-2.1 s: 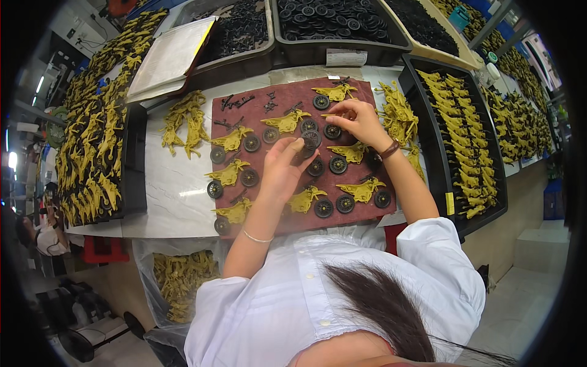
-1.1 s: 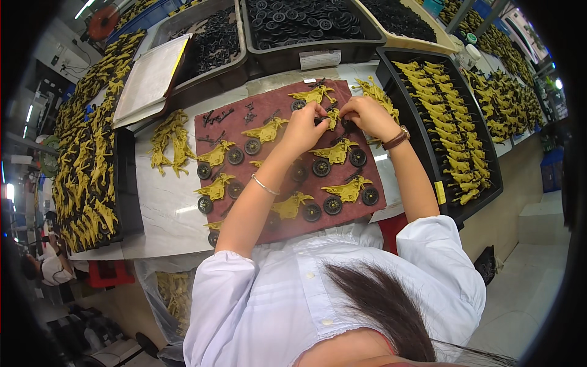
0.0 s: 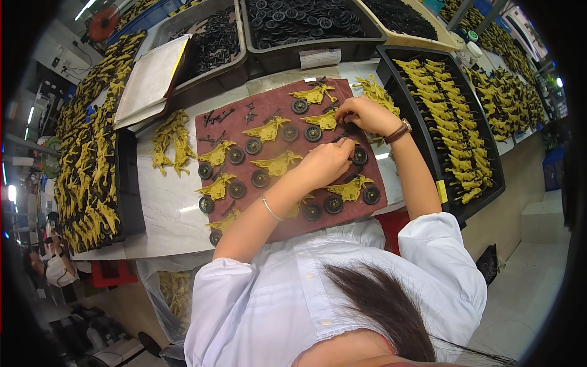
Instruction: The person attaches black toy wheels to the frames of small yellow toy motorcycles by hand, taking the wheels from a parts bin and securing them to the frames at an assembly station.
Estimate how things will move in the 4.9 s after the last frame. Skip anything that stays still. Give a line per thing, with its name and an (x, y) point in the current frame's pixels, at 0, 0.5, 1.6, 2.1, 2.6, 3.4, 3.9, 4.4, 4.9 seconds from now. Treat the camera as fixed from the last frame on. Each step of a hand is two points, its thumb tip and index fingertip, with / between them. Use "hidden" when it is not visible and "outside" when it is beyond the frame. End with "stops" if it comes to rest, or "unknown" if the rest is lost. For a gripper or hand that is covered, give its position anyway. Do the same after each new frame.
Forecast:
black toy wheel: (349, 123) (349, 120) (342, 89) (368, 120) (371, 136) (348, 124) stops
black toy wheel: hidden hidden hidden (312, 149) hidden hidden hidden (316, 108) (336, 84)
left hand: (347, 163)/(346, 154) (346, 164)/(346, 155) (347, 157)/(346, 148) (322, 138)/(322, 138) (338, 168)/(325, 151) (335, 167)/(328, 152) (335, 167)/(327, 151) (315, 103)/(316, 98) (313, 102)/(306, 89)
right hand: (348, 124)/(339, 120) (348, 118)/(344, 114) (344, 85)/(338, 80) (374, 118)/(372, 109) (377, 134)/(376, 126) (348, 116)/(344, 108) (342, 107)/(342, 101) (324, 107)/(321, 104) (341, 81)/(338, 75)

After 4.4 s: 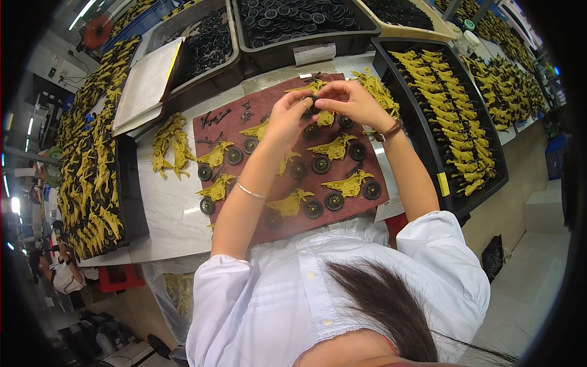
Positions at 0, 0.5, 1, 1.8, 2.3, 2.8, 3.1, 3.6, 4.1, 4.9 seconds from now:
black toy wheel: (312, 105) (332, 79) (326, 80) (323, 87) stops
black toy wheel: (305, 112) hidden hidden (269, 39) hidden hidden hidden hidden hidden hidden
few small black pins: (247, 112) (247, 112) (247, 112) hidden hidden (243, 112) (249, 118) (257, 88) (253, 118) hidden
left hand: (311, 99)/(312, 94) (309, 98)/(302, 86) (306, 97)/(296, 87) (262, 16)/(267, 14) (232, 68)/(238, 64) (203, 147)/(203, 140) (198, 158)/(199, 150) (211, 167)/(206, 155) (210, 158)/(209, 155) (208, 151)/(208, 147)
right hand: (320, 103)/(317, 100) (337, 76)/(333, 70) (328, 77)/(324, 73) (341, 66)/(341, 65) (313, 84)/(314, 82) (244, 123)/(243, 113) (248, 119)/(246, 113) (254, 81)/(247, 85) (255, 123)/(250, 120) (227, 158)/(224, 155)

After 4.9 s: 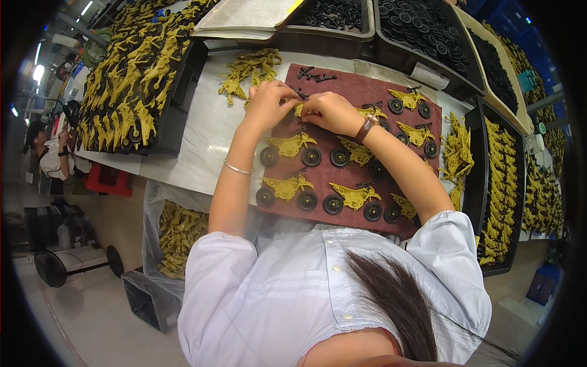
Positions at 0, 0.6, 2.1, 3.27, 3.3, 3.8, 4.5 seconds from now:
few small black pins: hidden hidden hidden (334, 113) (335, 115) (334, 137) hidden
left hand: (293, 103)/(294, 99) (293, 116)/(295, 113) (296, 114)/(299, 112) (317, 119)/(319, 108) (326, 125)/(328, 112) (323, 142)/(322, 133) (277, 158)/(284, 146)
right hand: (308, 120)/(307, 116) (310, 121)/(309, 120) (311, 118)/(308, 113) (337, 79)/(312, 88) (341, 78)/(312, 88) (334, 108)/(313, 121) (295, 158)/(294, 152)

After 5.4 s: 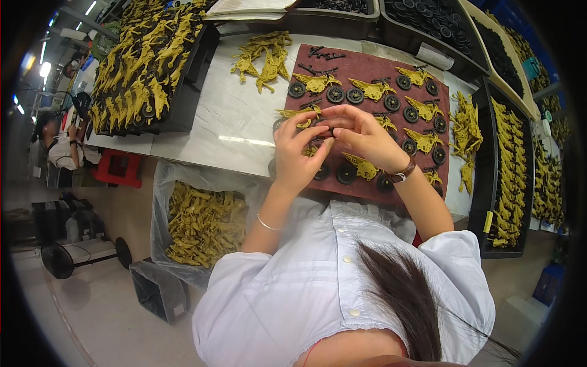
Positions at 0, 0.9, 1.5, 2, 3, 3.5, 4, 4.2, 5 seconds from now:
handful of small black pins: hidden hidden hidden hidden hidden hidden (493, 77) (496, 79) (499, 52)
left hand: (328, 144)/(324, 131) (295, 183)/(293, 167) (299, 188)/(293, 161) (299, 187)/(293, 162) (297, 185)/(294, 162) (224, 151)/(228, 146) (215, 159)/(217, 152) (216, 160)/(219, 153) (228, 153)/(231, 149)
right hand: (336, 134)/(324, 118) (305, 178)/(300, 171) (309, 180)/(303, 169) (306, 174)/(301, 167) (305, 181)/(302, 173) (497, 60)/(499, 60) (481, 75)/(474, 59) (483, 75)/(476, 60) (499, 48)/(496, 44)

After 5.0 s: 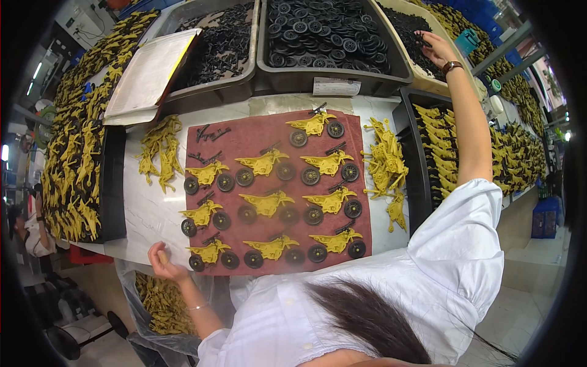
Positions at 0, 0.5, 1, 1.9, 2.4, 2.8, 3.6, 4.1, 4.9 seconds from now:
handful of small black pins: (423, 41) (255, 120) (251, 131) stops
left hand: (158, 251)/(161, 245) (163, 248)/(164, 241) (162, 251)/(164, 243) (254, 153)/(252, 147) (259, 148)/(266, 136) (258, 174)/(253, 154) (260, 186)/(261, 169) (272, 186)/(270, 173) (264, 203)/(263, 197)
right hand: (421, 36)/(417, 33) (246, 121)/(249, 113) (249, 120)/(250, 113) (299, 113)/(310, 122) (295, 135)/(285, 140) (269, 174)/(267, 166) (274, 170)/(274, 165) (283, 165)/(265, 163) (274, 204)/(274, 198)

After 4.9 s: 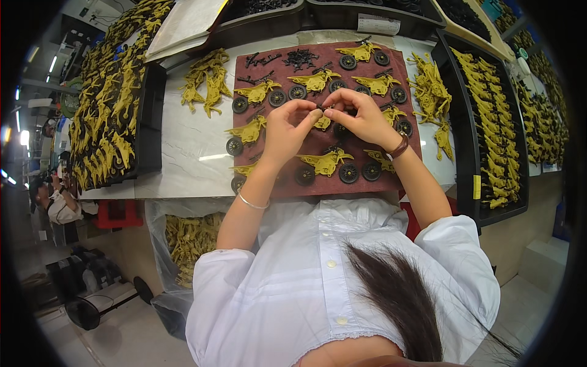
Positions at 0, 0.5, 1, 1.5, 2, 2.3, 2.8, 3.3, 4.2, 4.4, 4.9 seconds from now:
left hand: (318, 115)/(316, 111) (306, 137)/(316, 117) (301, 139)/(301, 132) (310, 163)/(309, 155) (320, 187)/(318, 168) (319, 189)/(319, 169) (317, 187)/(320, 170) (316, 184)/(320, 169) (313, 186)/(317, 170) (314, 187)/(318, 170) (382, 191)/(383, 180)
right hand: (328, 114)/(328, 110) (327, 129)/(326, 124) (330, 132)/(328, 126) (319, 163)/(319, 152) (333, 175)/(332, 171) (335, 180)/(325, 170) (334, 175)/(332, 169) (337, 177)/(334, 173) (324, 180)/(326, 174) (327, 183)/(328, 175) (416, 161)/(382, 144)

